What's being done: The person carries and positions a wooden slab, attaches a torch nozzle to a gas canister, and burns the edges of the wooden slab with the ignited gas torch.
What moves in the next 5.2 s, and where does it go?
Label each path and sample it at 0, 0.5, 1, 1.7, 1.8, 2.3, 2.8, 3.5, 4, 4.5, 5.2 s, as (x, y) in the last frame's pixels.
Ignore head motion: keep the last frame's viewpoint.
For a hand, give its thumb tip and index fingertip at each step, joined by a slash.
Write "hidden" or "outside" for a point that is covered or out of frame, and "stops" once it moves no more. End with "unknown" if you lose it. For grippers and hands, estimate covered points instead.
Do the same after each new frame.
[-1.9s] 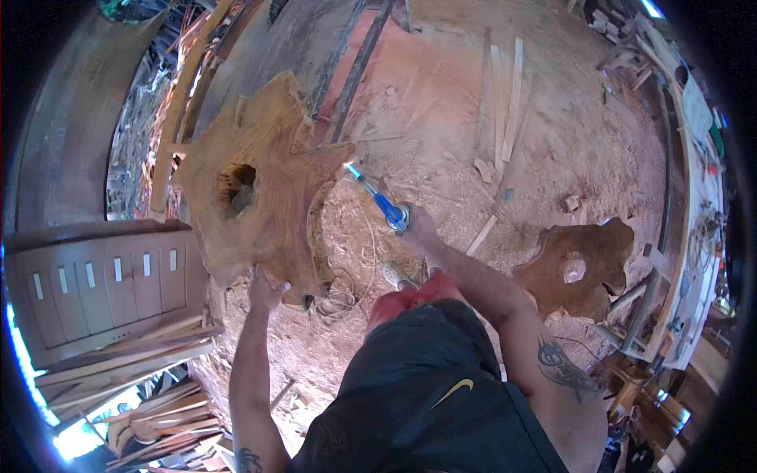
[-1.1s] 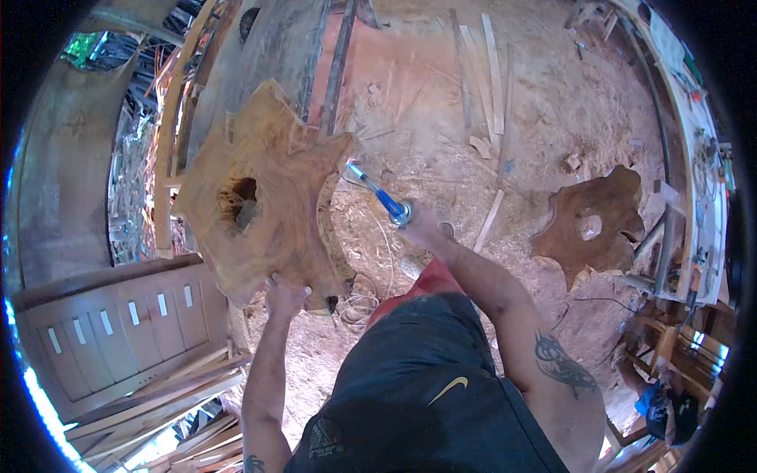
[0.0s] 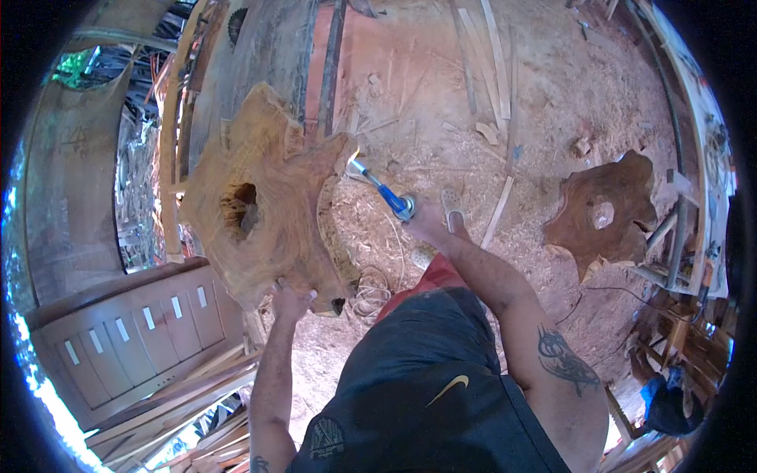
blue gas torch with canister: (395, 202) (391, 212) (386, 222) (384, 226) (384, 222) (384, 220) (382, 222) (388, 213) (388, 209) (390, 204) (394, 192)
right hand: (403, 217)/(407, 197) (401, 228)/(401, 206) (398, 234)/(397, 216) (398, 238)/(394, 220) (398, 238)/(394, 219) (396, 236)/(394, 214) (392, 237)/(389, 215) (398, 230)/(398, 207) (396, 227)/(398, 200) (396, 222)/(399, 197) (401, 211)/(405, 185)

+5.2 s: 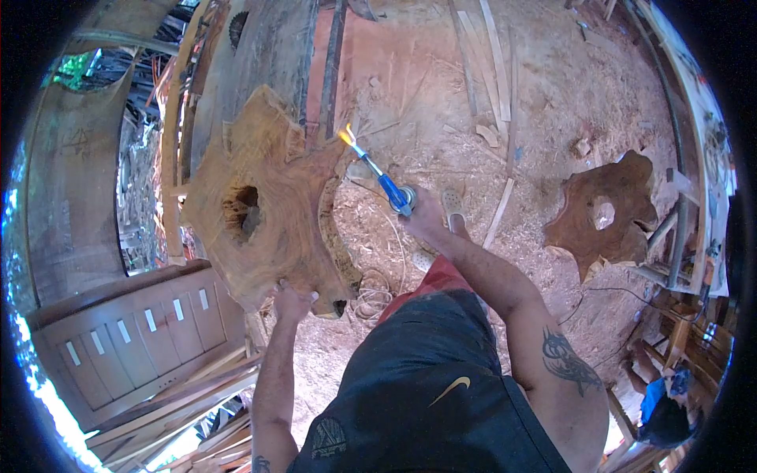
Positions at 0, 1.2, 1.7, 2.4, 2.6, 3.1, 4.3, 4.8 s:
blue gas torch with canister: (395, 194) (389, 207) (396, 196) (394, 201) (393, 205) (390, 212) stops
right hand: (401, 212)/(406, 187) (398, 225)/(400, 199) (403, 215)/(405, 191) (402, 218)/(405, 194) (401, 221)/(403, 198) (400, 228)/(399, 206) stops

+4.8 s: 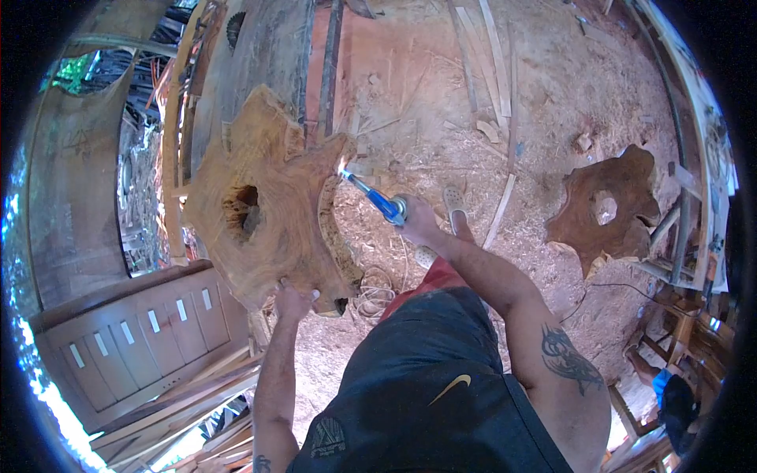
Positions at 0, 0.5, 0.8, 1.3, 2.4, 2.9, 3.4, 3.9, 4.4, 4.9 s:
blue gas torch with canister: (388, 207) (388, 207) (391, 203) (394, 195) (389, 206) (395, 193) (390, 207) (395, 198) (388, 211) (385, 229)
right hand: (397, 221)/(398, 198) (396, 223)/(397, 198) (399, 220)/(400, 194) (400, 214)/(405, 188) (399, 220)/(400, 198) (402, 212)/(406, 187) (399, 223)/(399, 202) (403, 215)/(406, 194) (401, 226)/(400, 206) (399, 239)/(394, 223)

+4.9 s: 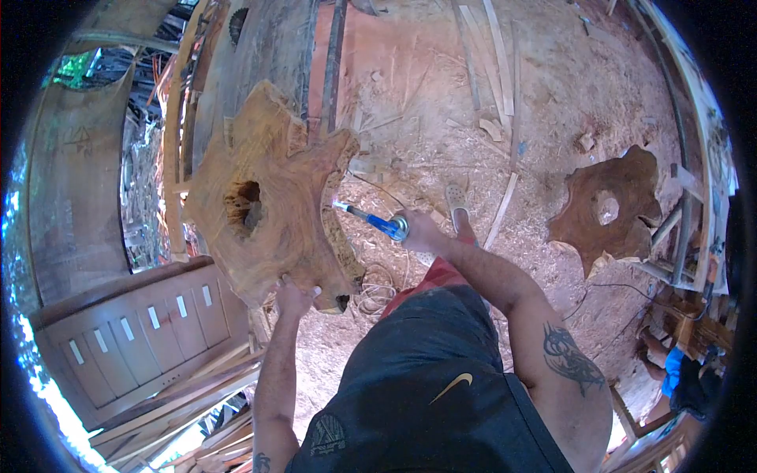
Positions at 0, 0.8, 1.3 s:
left hand: (320, 291)/(282, 275) (319, 292)/(282, 275) (302, 316)/(288, 313)

